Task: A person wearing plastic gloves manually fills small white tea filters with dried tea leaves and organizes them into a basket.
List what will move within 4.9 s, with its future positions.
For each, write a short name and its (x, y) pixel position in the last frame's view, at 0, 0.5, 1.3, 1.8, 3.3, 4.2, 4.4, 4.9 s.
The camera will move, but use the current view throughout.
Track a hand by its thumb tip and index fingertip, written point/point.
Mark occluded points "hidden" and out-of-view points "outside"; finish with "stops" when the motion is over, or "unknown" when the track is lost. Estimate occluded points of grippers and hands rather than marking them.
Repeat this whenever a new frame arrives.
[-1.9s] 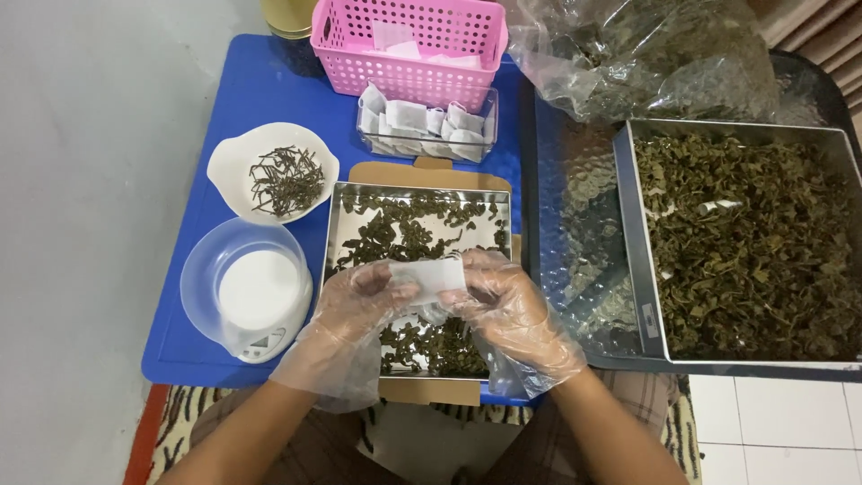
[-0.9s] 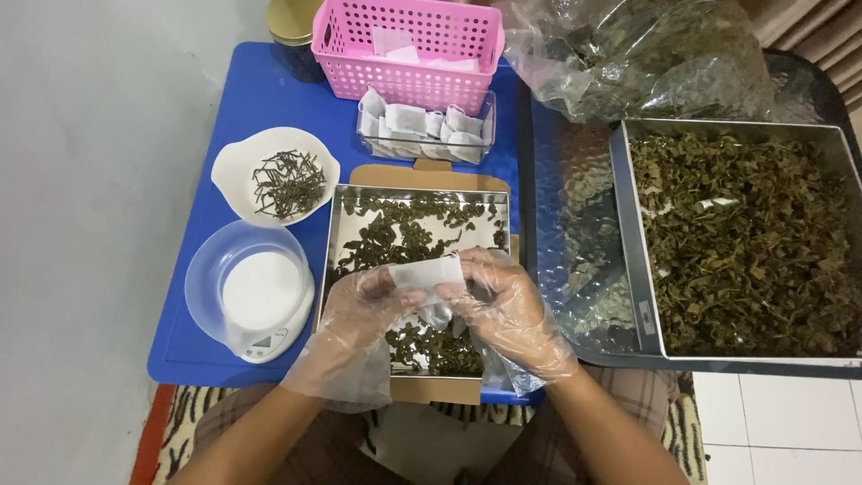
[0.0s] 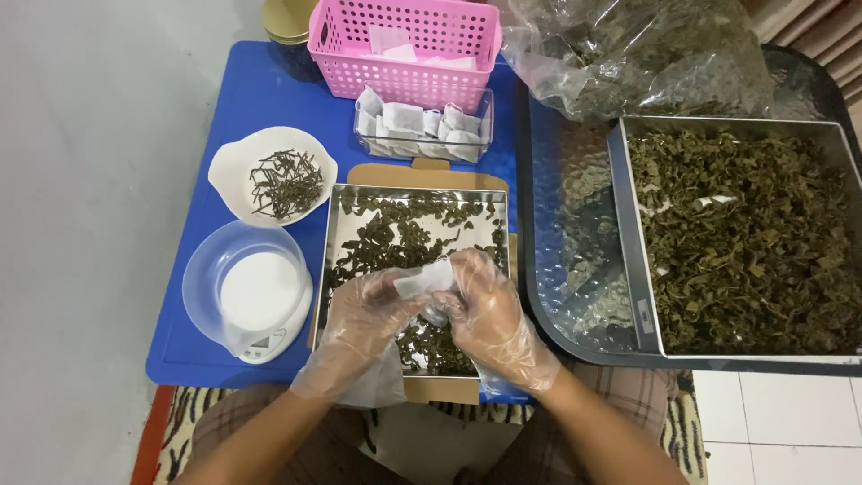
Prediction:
white tea filter bag: (424, 280) (421, 274) (421, 276) (378, 240) (408, 264) (410, 267) stops
left hand: (424, 289)/(411, 281) (416, 286)/(404, 274) (388, 280)/(396, 271) (356, 242)/(355, 238) (389, 256)/(391, 249) (391, 260)/(389, 249) (394, 258)/(394, 247) (404, 271)/(399, 256)
right hand: (449, 294)/(446, 282) (442, 285)/(445, 286) (439, 292)/(435, 276) (443, 258)/(438, 260) (463, 253)/(458, 249) (463, 254)/(456, 246) (463, 258)/(458, 248) (443, 278)/(448, 255)

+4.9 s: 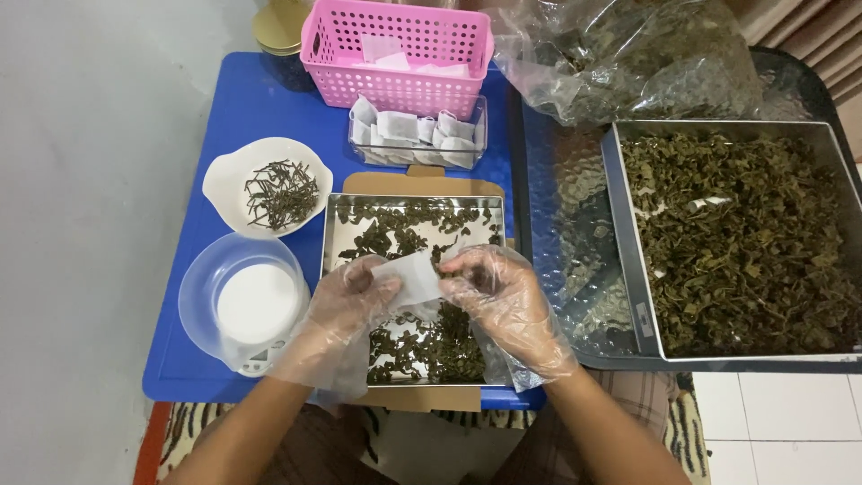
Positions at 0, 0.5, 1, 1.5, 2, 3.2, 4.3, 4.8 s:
white tea filter bag: (407, 280) (407, 292) (412, 302) (409, 305) (414, 310) (413, 316) (414, 317) (408, 311)
left hand: (401, 279)/(396, 264) (411, 306)/(416, 278) (411, 312)/(416, 291) (404, 313)/(409, 297) (411, 294)/(414, 285) (411, 287)/(400, 299) (390, 310)/(379, 318) (369, 274)/(374, 282)
right hand: (440, 286)/(444, 263) (437, 284)/(440, 267) (434, 289)/(444, 285) (432, 301)/(438, 296) (432, 297)/(437, 290) (432, 299)/(424, 278) (440, 302)/(440, 292) (424, 305)/(426, 292)

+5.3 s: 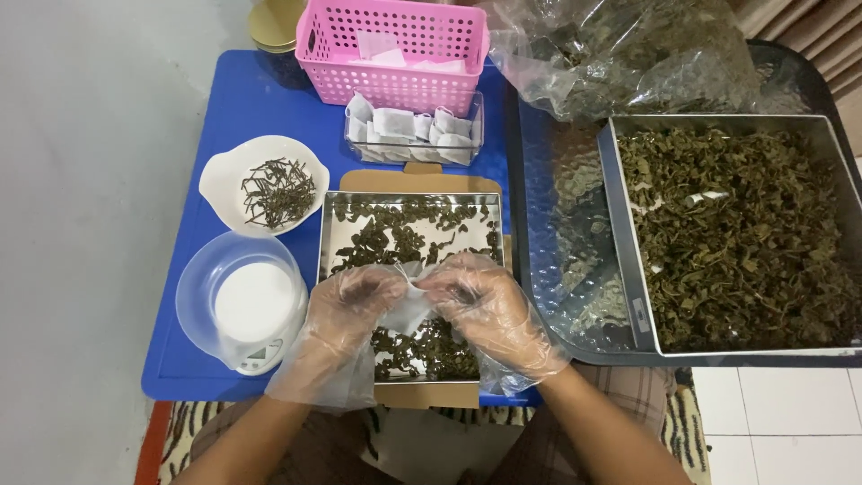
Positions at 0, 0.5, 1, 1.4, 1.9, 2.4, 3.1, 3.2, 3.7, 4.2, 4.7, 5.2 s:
white tea filter bag: (408, 309) (412, 312) (410, 312) (409, 317) (407, 319) (411, 283) (408, 279) (408, 279) (409, 277) (410, 281) (404, 284) (393, 272)
left hand: (361, 261)/(357, 273) (406, 288)/(395, 281) (406, 293)/(401, 287) (405, 288)/(401, 283) (402, 294)/(400, 292) (407, 314)/(400, 283) (422, 297)/(407, 275) (423, 298)/(408, 276) (419, 293)/(404, 275) (412, 299)/(399, 280) (394, 294)/(388, 283) (359, 274)/(367, 262)
right hand: (422, 298)/(421, 287) (439, 299)/(422, 292) (449, 308)/(424, 307) (447, 312)/(417, 309) (437, 305)/(433, 307) (440, 281)/(433, 269) (434, 286)/(440, 274) (434, 286)/(439, 276) (439, 283)/(442, 278) (439, 291)/(431, 288) (433, 295)/(423, 291) (434, 295)/(430, 281)

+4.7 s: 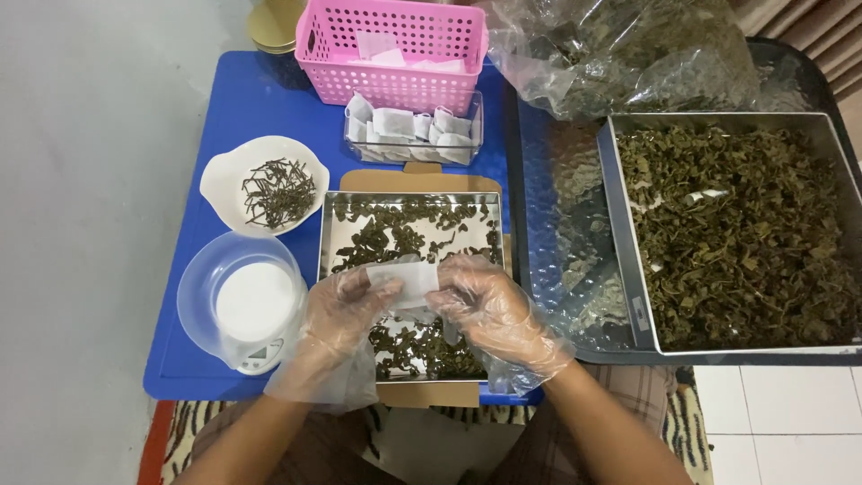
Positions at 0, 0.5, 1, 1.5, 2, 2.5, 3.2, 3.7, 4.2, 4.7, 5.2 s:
white tea filter bag: (403, 283) (392, 271) (359, 252) (364, 253) (369, 254) (369, 255) (364, 253) (365, 253) (361, 252) (387, 294) (402, 303)
left hand: (393, 294)/(387, 282) (358, 274)/(366, 262) (336, 253)/(334, 262) (354, 255)/(345, 258) (353, 251)/(343, 254) (353, 250)/(342, 258) (352, 248)/(340, 258) (352, 249)/(342, 254) (356, 242)/(344, 246) (373, 271)/(375, 268) (393, 291)/(386, 293)
right hand: (431, 294)/(421, 290) (432, 294)/(428, 279) (472, 259)/(447, 242) (431, 260)/(401, 251) (393, 293)/(380, 282) (386, 322)/(378, 313) (386, 330)/(377, 319) (411, 302)/(400, 288) (409, 299)/(414, 291) (413, 293)/(417, 286) (414, 305)/(409, 291)

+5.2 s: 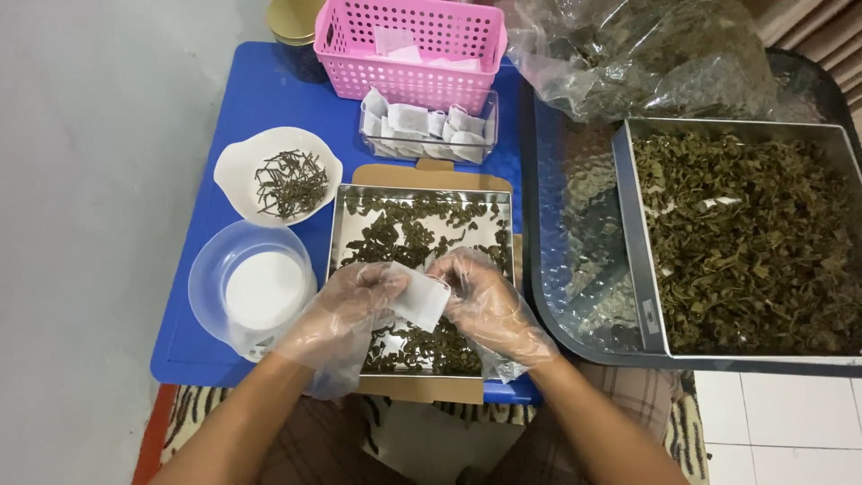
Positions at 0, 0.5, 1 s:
white tea filter bag: (416, 296) (411, 281) (385, 268)
left hand: (407, 285)/(400, 286) (396, 278)/(399, 269) (362, 269)/(381, 262)
right hand: (430, 299)/(425, 284) (436, 281)/(436, 274) (441, 266)/(438, 260)

